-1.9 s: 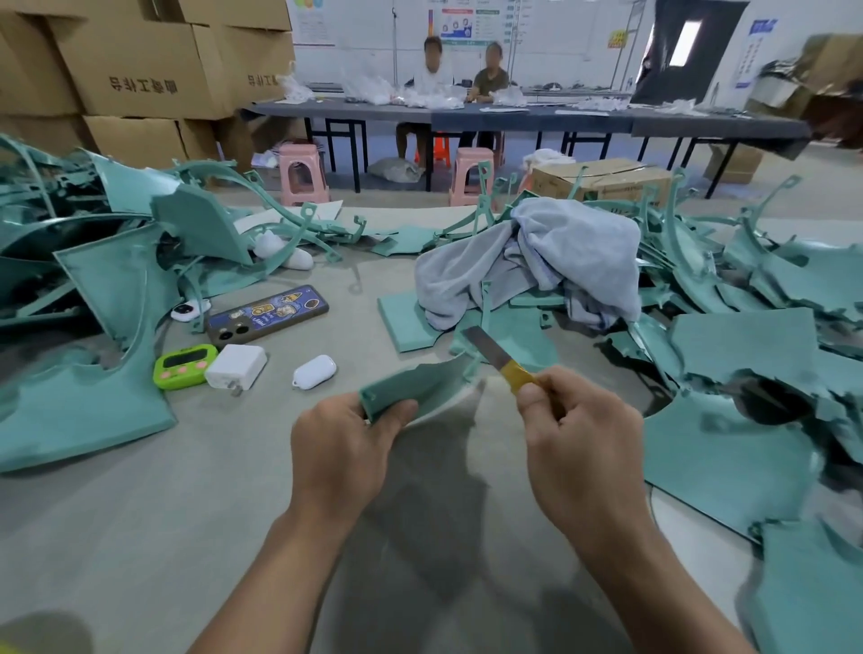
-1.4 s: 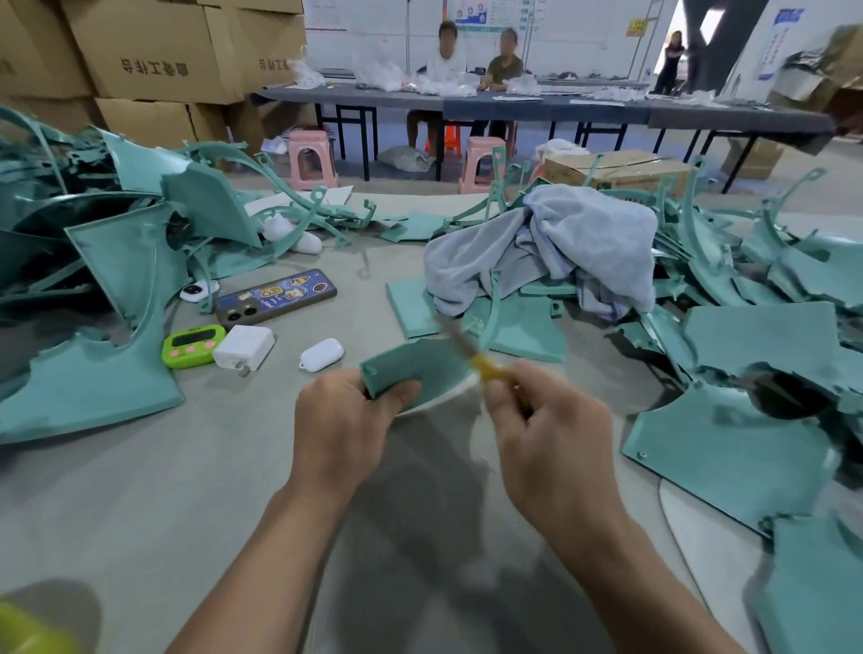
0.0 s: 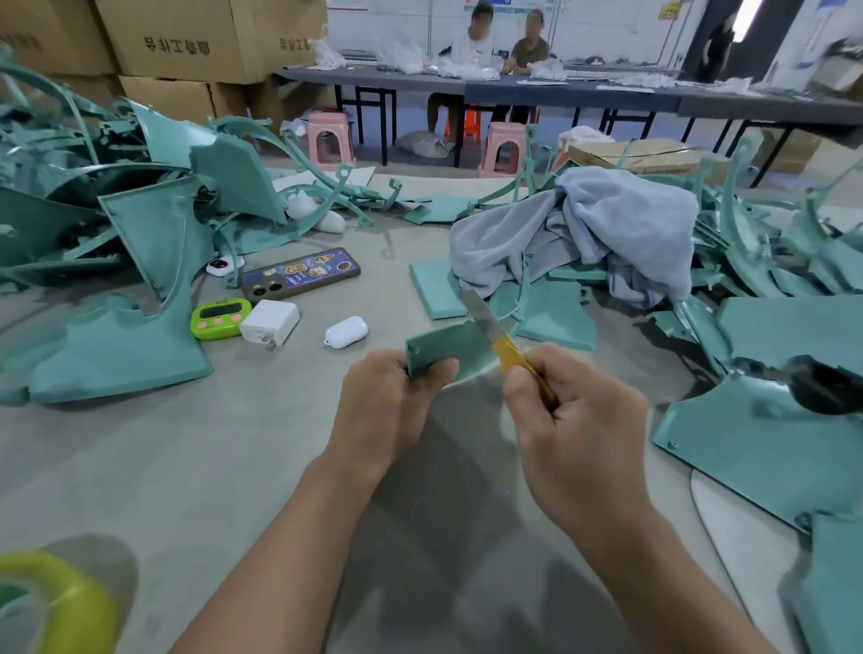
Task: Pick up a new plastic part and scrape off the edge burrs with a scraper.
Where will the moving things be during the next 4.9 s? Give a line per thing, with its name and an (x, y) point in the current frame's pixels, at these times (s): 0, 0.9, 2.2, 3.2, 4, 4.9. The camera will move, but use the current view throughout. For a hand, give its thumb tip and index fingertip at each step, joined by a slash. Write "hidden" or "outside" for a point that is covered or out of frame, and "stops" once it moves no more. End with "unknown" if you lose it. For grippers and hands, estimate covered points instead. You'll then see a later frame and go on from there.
teal plastic part with curved arm: (453, 351) (463, 367) (451, 406) (441, 399) (442, 394) (423, 367)
yellow-handled scraper: (506, 349) (562, 349) (541, 393) (547, 376) (574, 364) (646, 338)
left hand: (452, 358)/(425, 380) (445, 374)/(435, 377) (416, 406)/(446, 372) (400, 405)/(431, 376) (397, 399)/(439, 376) (389, 391)/(384, 381)
right hand: (512, 369)/(523, 403) (567, 374)/(568, 384) (554, 403)/(557, 415) (554, 387)/(551, 395) (584, 372)/(580, 388) (660, 349)/(654, 377)

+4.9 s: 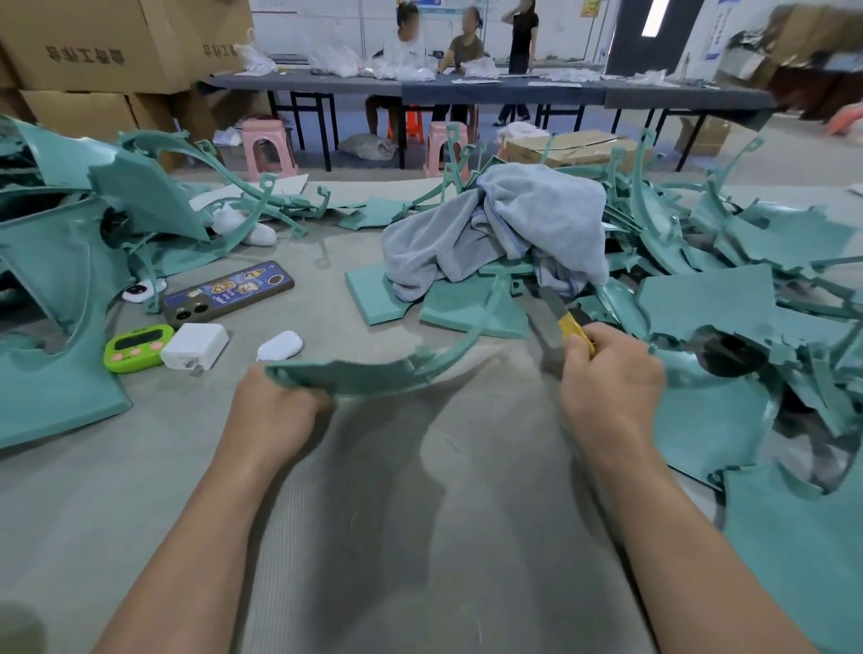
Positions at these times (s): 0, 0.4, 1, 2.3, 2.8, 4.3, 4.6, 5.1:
teal plastic part with curved arm: (357, 376) (334, 323) (346, 334) (351, 330) (420, 458) (368, 369) (366, 365) (359, 356)
yellow-handled scraper: (569, 325) (510, 318) (514, 322) (465, 332) (446, 353) (497, 321) (456, 332) (435, 352)
left hand: (324, 405)/(318, 395) (319, 358)/(330, 343) (327, 367)/(338, 353) (346, 365)/(354, 345) (392, 403)/(410, 380) (351, 414)/(333, 403) (345, 421)/(313, 399) (343, 417)/(316, 390)
right hand: (582, 334)/(579, 361) (516, 338)/(501, 357) (525, 336)/(515, 364) (458, 349)/(444, 366) (449, 367)/(441, 396) (499, 332)/(504, 370) (458, 354)/(443, 382) (434, 373)/(421, 402)

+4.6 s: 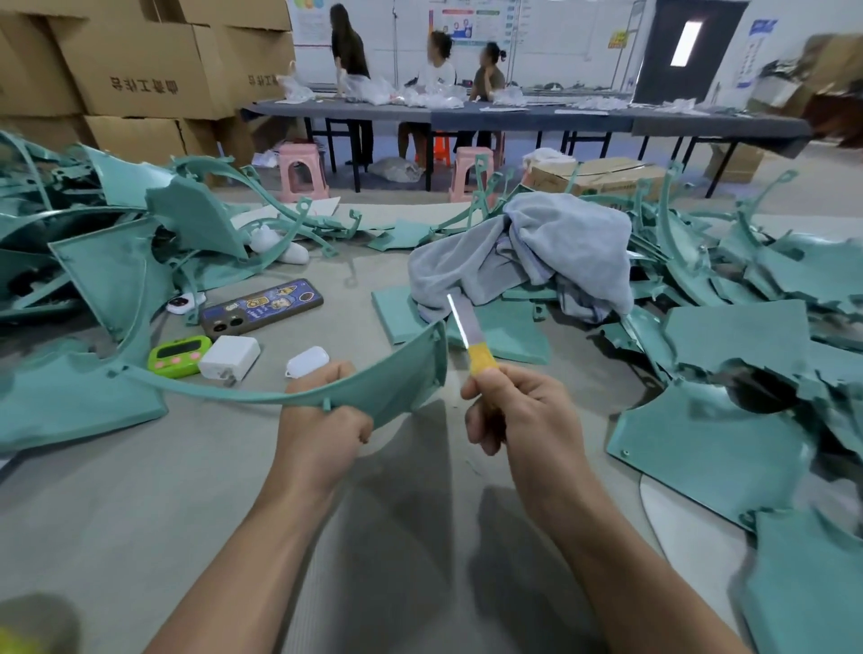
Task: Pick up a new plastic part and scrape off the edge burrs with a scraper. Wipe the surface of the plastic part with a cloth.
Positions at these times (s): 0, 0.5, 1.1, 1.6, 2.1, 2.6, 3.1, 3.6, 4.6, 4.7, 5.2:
teal plastic part with curved arm: (391, 383) (384, 374) (378, 356) (375, 353) (406, 374) (380, 369) (384, 384) (364, 401) (414, 418) (365, 445) (353, 449)
yellow-handled scraper: (479, 355) (458, 373) (471, 356) (459, 359) (445, 393) (506, 429) stops
grey-blue cloth: (529, 253) (529, 253) (529, 253) (529, 253) (529, 253) (529, 253) (530, 252) (490, 344) (499, 348) (480, 359) (479, 373)
left hand: (368, 437)/(340, 414) (366, 433)/(341, 404) (370, 414)/(363, 363) (373, 389)/(381, 352) (397, 398)/(412, 369) (355, 369)/(356, 356) (362, 375)/(373, 355) (357, 362)/(384, 350) (403, 351)/(387, 338) (315, 361)/(347, 360) (339, 369)/(371, 368)
right hand: (480, 376)/(465, 403) (456, 394)/(442, 421) (462, 376)/(445, 401) (457, 372)/(445, 396) (448, 404)/(454, 431) (525, 319)/(537, 358) (456, 278)/(459, 282) (383, 366)/(380, 355) (432, 366)/(422, 368) (401, 392)/(394, 390) (361, 430)/(331, 387)

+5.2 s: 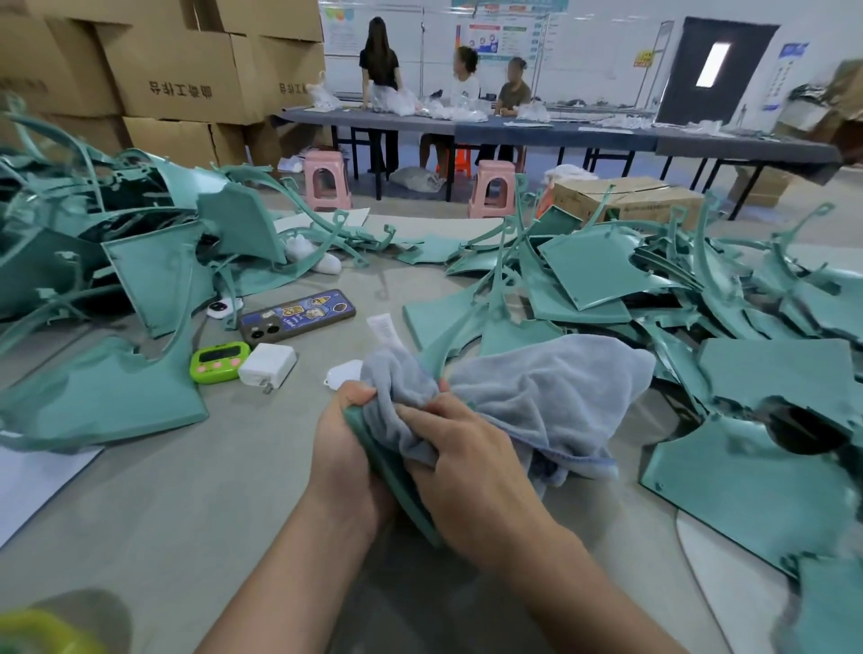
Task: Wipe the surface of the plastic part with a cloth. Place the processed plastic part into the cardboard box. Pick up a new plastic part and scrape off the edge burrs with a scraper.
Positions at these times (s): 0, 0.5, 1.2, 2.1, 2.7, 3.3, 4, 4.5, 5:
teal plastic part with curved arm: (391, 465) (419, 444) (389, 388) outside hidden hidden hidden hidden hidden
grey-blue cloth: (519, 398) (551, 365) (540, 389) (540, 389) (540, 389) (540, 389) (528, 383) (516, 397) (497, 415)
left hand: (380, 385)/(411, 386) (397, 419)/(445, 355) (373, 365)/(411, 349) outside unknown
right hand: (403, 448)/(375, 404) (505, 288)/(491, 306) (354, 460)/(382, 372) unknown

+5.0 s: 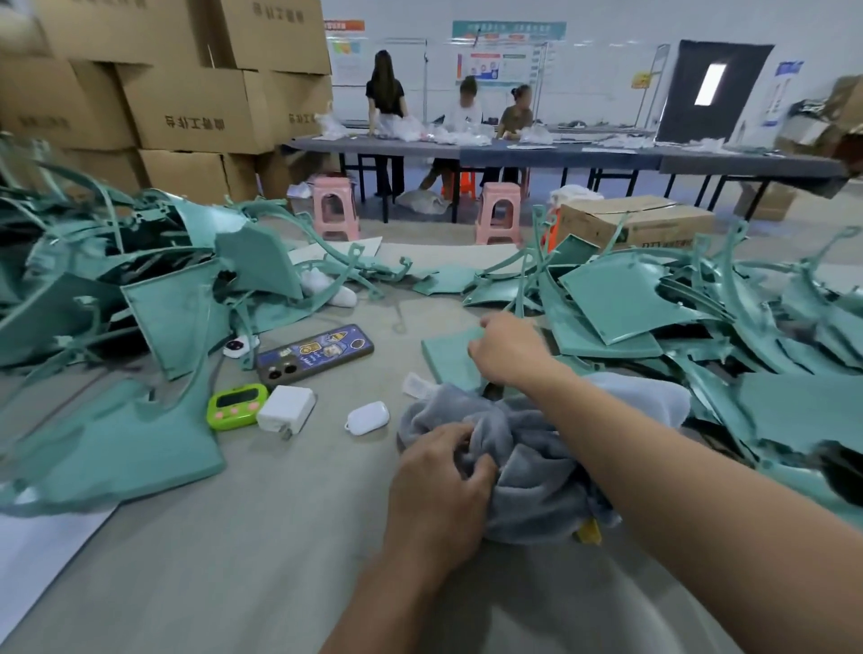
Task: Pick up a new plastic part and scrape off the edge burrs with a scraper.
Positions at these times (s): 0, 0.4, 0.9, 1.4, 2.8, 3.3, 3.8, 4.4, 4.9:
yellow-handled scraper: (588, 531) (588, 531) (588, 531) hidden (582, 443) (599, 424) (596, 430) (607, 430) (652, 409)
grey-blue cloth: (526, 458) (524, 462) (546, 457) (635, 340) stops
teal plastic part with curved arm: (456, 356) (445, 366) (529, 238) (471, 414) (485, 490) (404, 416) (510, 450) (491, 448) (471, 430)
left hand: (489, 455)/(486, 428) (484, 459)/(476, 468) (478, 436)/(472, 413) (429, 410)/(427, 374) (468, 542)/(491, 421) (399, 410)/(399, 389) (476, 468)/(507, 435) (463, 458)/(494, 427) (438, 449)/(480, 441)
right hand: (473, 341)/(484, 345) (471, 393)/(474, 371) (569, 267)/(551, 250) (509, 518)/(509, 434) (580, 467)/(573, 476) (593, 445)/(581, 455) (595, 442)/(584, 467) (601, 435)/(607, 464) (645, 422)/(645, 453)

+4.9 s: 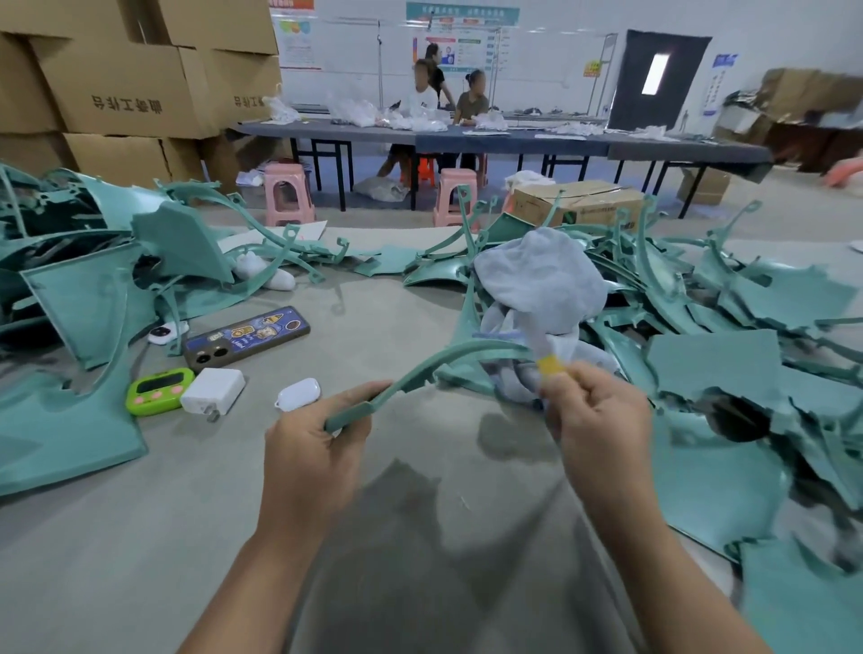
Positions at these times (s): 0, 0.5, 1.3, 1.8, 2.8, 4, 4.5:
yellow-handled scraper: (549, 363) (596, 370) (540, 364) (547, 362) (531, 368) (457, 432) (453, 453)
teal plastic part with curved arm: (384, 394) (373, 383) (375, 406) (388, 428) (384, 431) (384, 444) (377, 443)
left hand: (359, 416)/(394, 403) (349, 409)/(343, 394) (364, 407)/(367, 406) (372, 419)/(384, 413) (373, 423)/(385, 424) (373, 433)/(379, 429) (367, 432)/(376, 429)
right hand: (547, 377)/(549, 405) (591, 383)/(581, 397) (543, 375)/(535, 400) (556, 373)/(554, 393) (543, 376)/(542, 402) (468, 438)/(452, 425) (465, 453)/(448, 447)

